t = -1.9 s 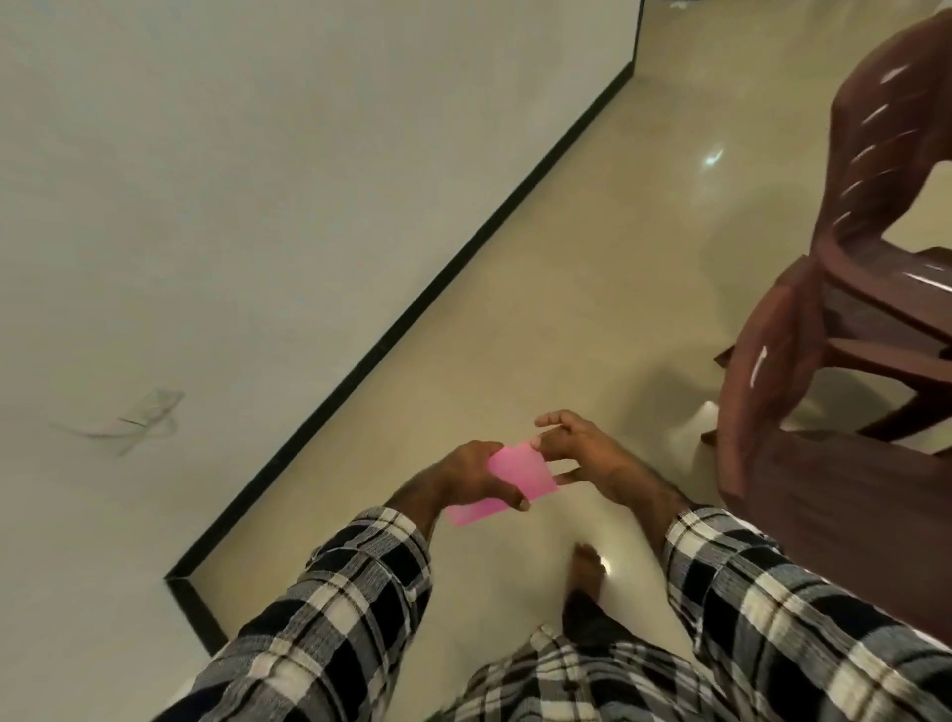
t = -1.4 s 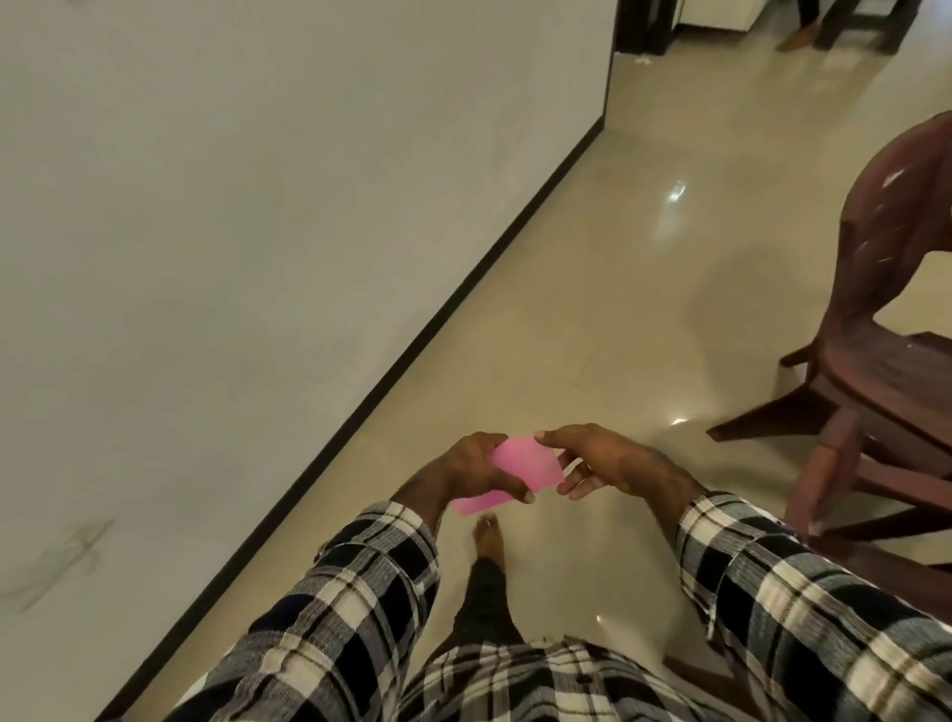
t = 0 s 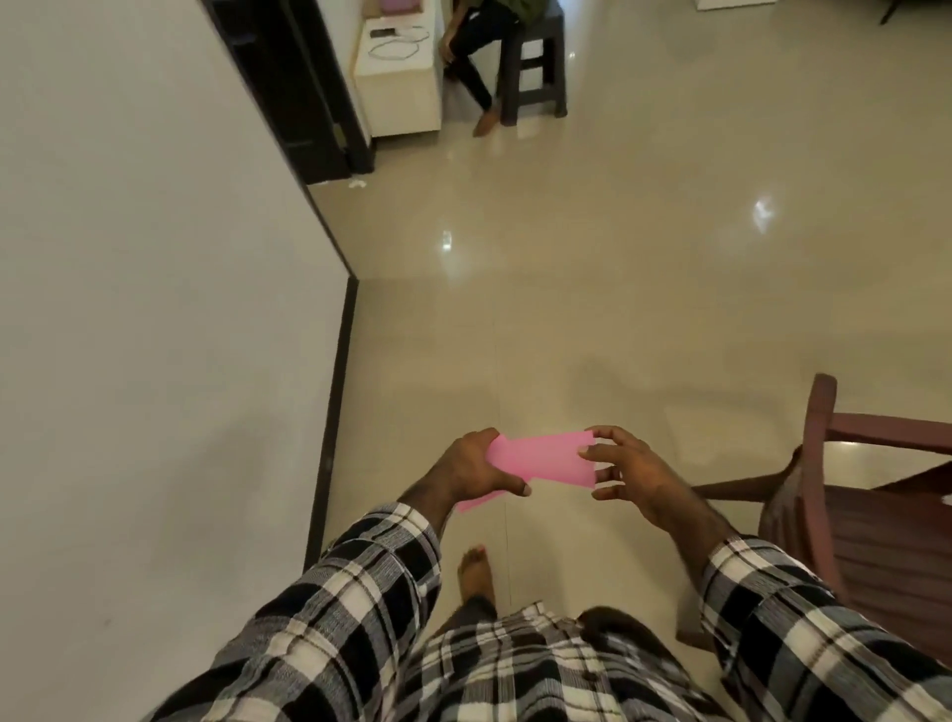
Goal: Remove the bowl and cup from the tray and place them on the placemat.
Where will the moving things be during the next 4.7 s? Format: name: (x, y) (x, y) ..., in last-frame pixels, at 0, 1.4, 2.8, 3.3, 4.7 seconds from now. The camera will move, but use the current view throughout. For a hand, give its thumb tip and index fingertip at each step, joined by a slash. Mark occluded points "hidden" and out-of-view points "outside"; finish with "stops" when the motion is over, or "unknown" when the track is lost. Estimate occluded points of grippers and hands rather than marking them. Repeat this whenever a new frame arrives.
translucent pink cup: (501, 467) (870, 229) outside outside outside
translucent pink cup: (562, 457) (928, 247) outside outside hidden
left hand: (527, 492)/(502, 452) (876, 223)/(889, 222) outside outside outside
right hand: (579, 457)/(582, 441) outside outside outside outside

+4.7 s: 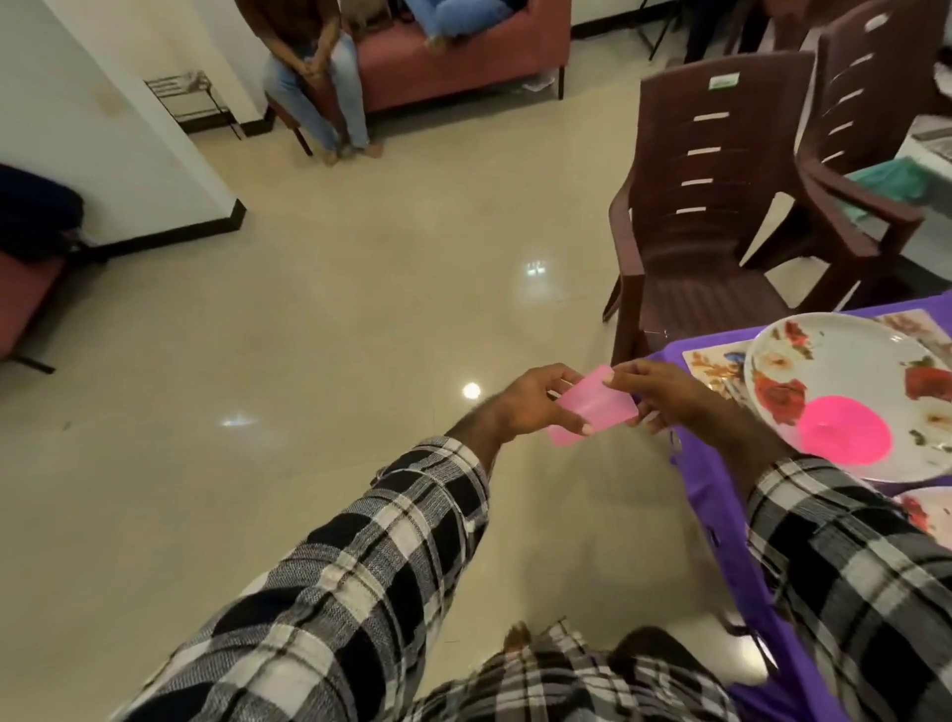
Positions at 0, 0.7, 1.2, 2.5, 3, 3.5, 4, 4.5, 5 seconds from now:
translucent pink cup: (593, 405) (754, 281) (818, 324) (797, 464) (800, 476) (800, 476) hidden hidden hidden
left hand: (588, 434)/(581, 393) (715, 271)/(701, 258) (811, 285)/(815, 274) (797, 376)/(875, 372) (722, 321)/(775, 315) (621, 202)/(660, 186) (560, 113)/(580, 95) (600, 65)/(610, 49) (695, 15)/(710, 3)
right hand: (605, 381)/(609, 383) (769, 247)/(782, 256) (848, 290)/(863, 315) (769, 439)/(850, 463) (722, 346)/(794, 353) (627, 229)/(665, 241) (561, 134)/(594, 138) (611, 77)/(642, 69) (704, 35)/(738, 27)

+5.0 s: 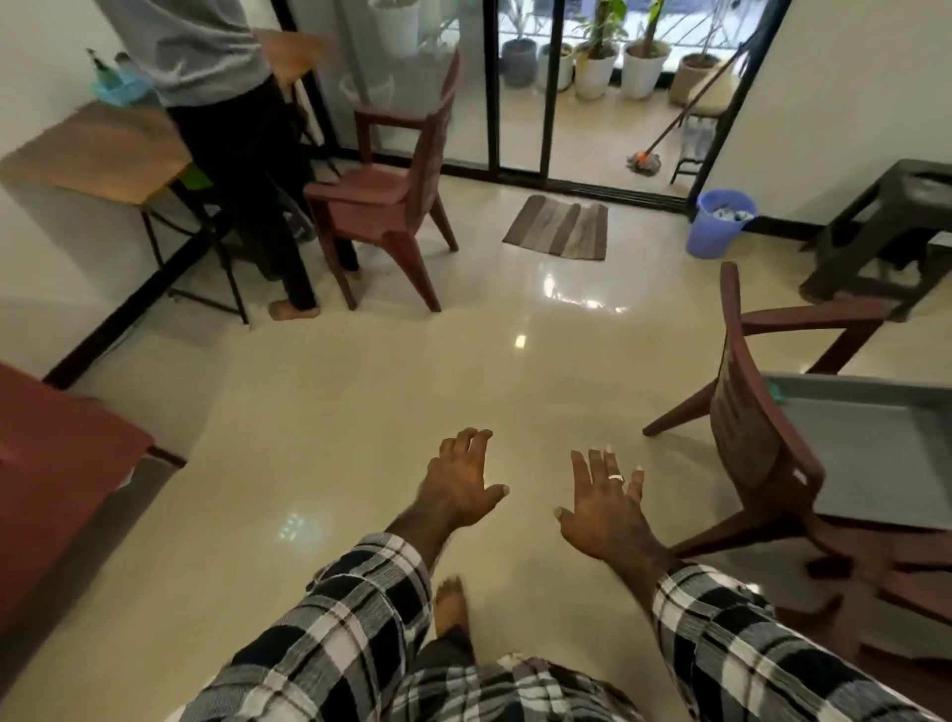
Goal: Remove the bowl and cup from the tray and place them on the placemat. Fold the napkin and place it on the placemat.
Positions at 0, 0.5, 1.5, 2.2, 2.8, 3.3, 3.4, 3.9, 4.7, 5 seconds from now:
teal cloth napkin: (775, 392) (775, 392) (775, 392) (775, 392) (784, 433) (766, 439) (765, 433) (759, 428) (869, 392) outside
left hand: (507, 486)/(486, 433) (552, 309)/(548, 272) (758, 167)/(781, 149) (915, 248)/outside (857, 409)/(857, 419) (803, 429)/(804, 428) (797, 428)/(804, 426) (800, 428)/(810, 432) (886, 392)/(890, 404) outside
right hand: (556, 503)/(581, 449) (589, 326)/(619, 297) (776, 196)/(827, 194) (855, 268)/(898, 303) (816, 407)/(800, 419) (782, 433)/(790, 425) (781, 430)/(791, 424) (787, 427)/(785, 431) (928, 421)/(926, 456) outside

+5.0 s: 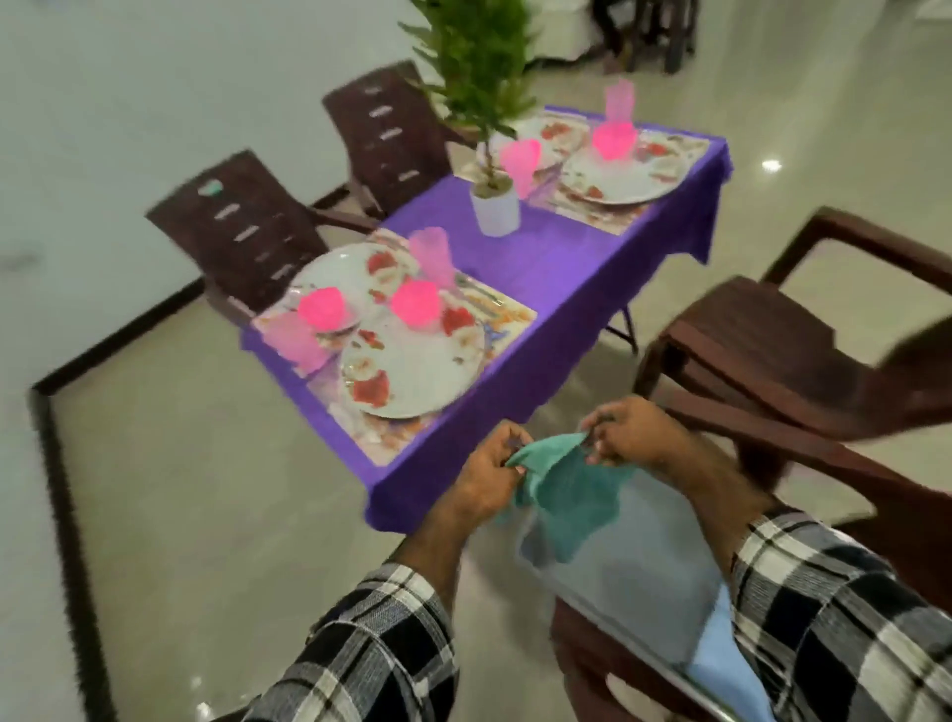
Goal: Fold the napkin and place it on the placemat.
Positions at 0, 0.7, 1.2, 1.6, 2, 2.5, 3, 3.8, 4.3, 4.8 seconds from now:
teal cloth napkin: (568, 488) outside outside outside outside outside outside outside outside outside
left hand: (523, 480)/(528, 458) outside outside outside outside outside outside outside outside outside
right hand: (598, 446)/(589, 448) outside outside outside outside outside outside outside outside outside

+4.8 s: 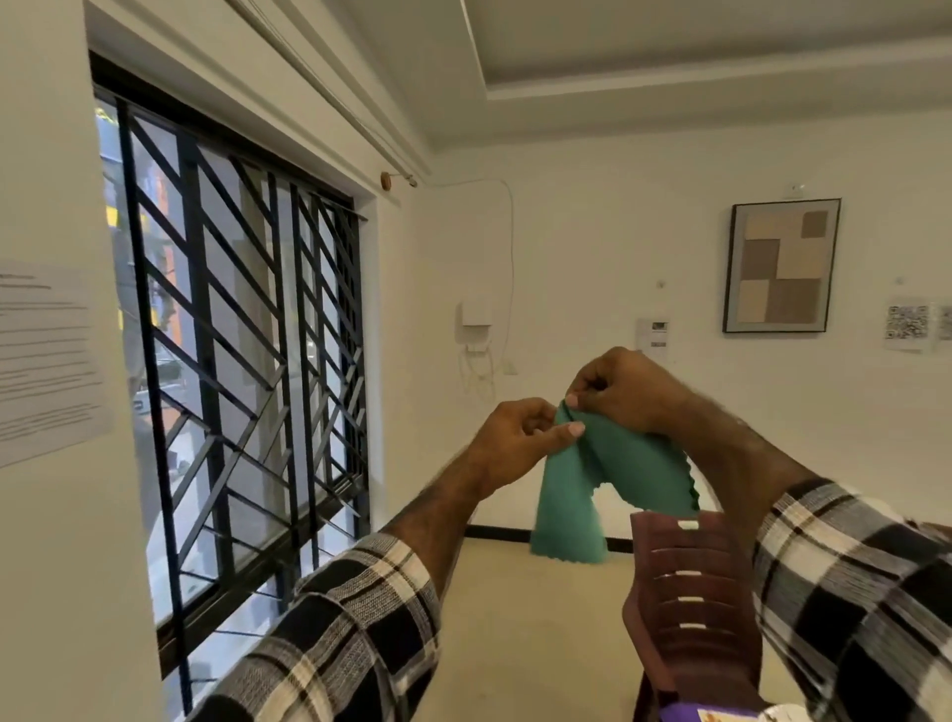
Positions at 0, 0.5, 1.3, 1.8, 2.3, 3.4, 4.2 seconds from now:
teal cloth napkin: (607, 469) (626, 462) (509, 442) (515, 441) (512, 402) (535, 451) (539, 492)
left hand: (578, 426)/(566, 433) (527, 422)/(520, 426) (544, 301)/(545, 312) (564, 297)/(560, 308) (453, 288)/(452, 301) (449, 404)/(454, 390) (461, 457)/(459, 413)
right hand: (574, 398)/(571, 402) (645, 395)/(649, 400) (545, 408)/(533, 423) (551, 383)/(534, 386) (611, 431)/(613, 426) (638, 434)/(627, 438) (545, 395)/(543, 392)

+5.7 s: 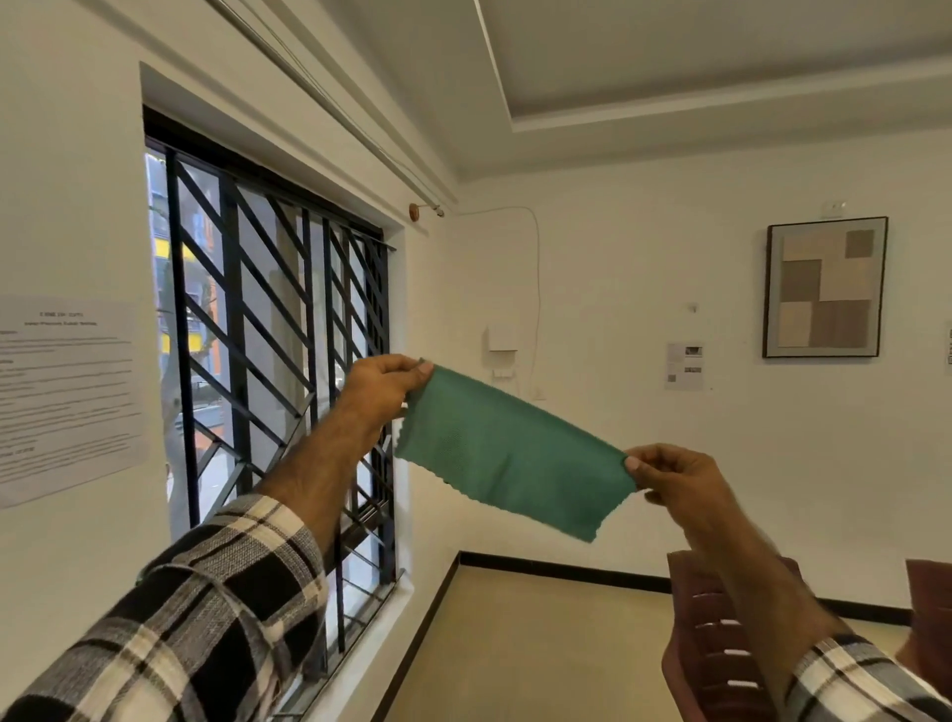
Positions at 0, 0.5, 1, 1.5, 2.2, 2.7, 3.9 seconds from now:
teal cloth napkin: (512, 453) (553, 516) (628, 529) (572, 568) (560, 542) (562, 512) (556, 498)
left hand: (431, 365)/(429, 370) (480, 459)/(464, 436) (610, 442)/(605, 451) (576, 458)/(586, 461) (575, 439)/(575, 442) (564, 412)/(564, 422) (455, 474)/(462, 470)
right hand: (627, 463)/(624, 462) (587, 409)/(583, 415) (609, 411)/(614, 393) (618, 436)/(624, 435) (599, 439)/(597, 449) (619, 476)/(617, 468) (654, 456)/(641, 452)

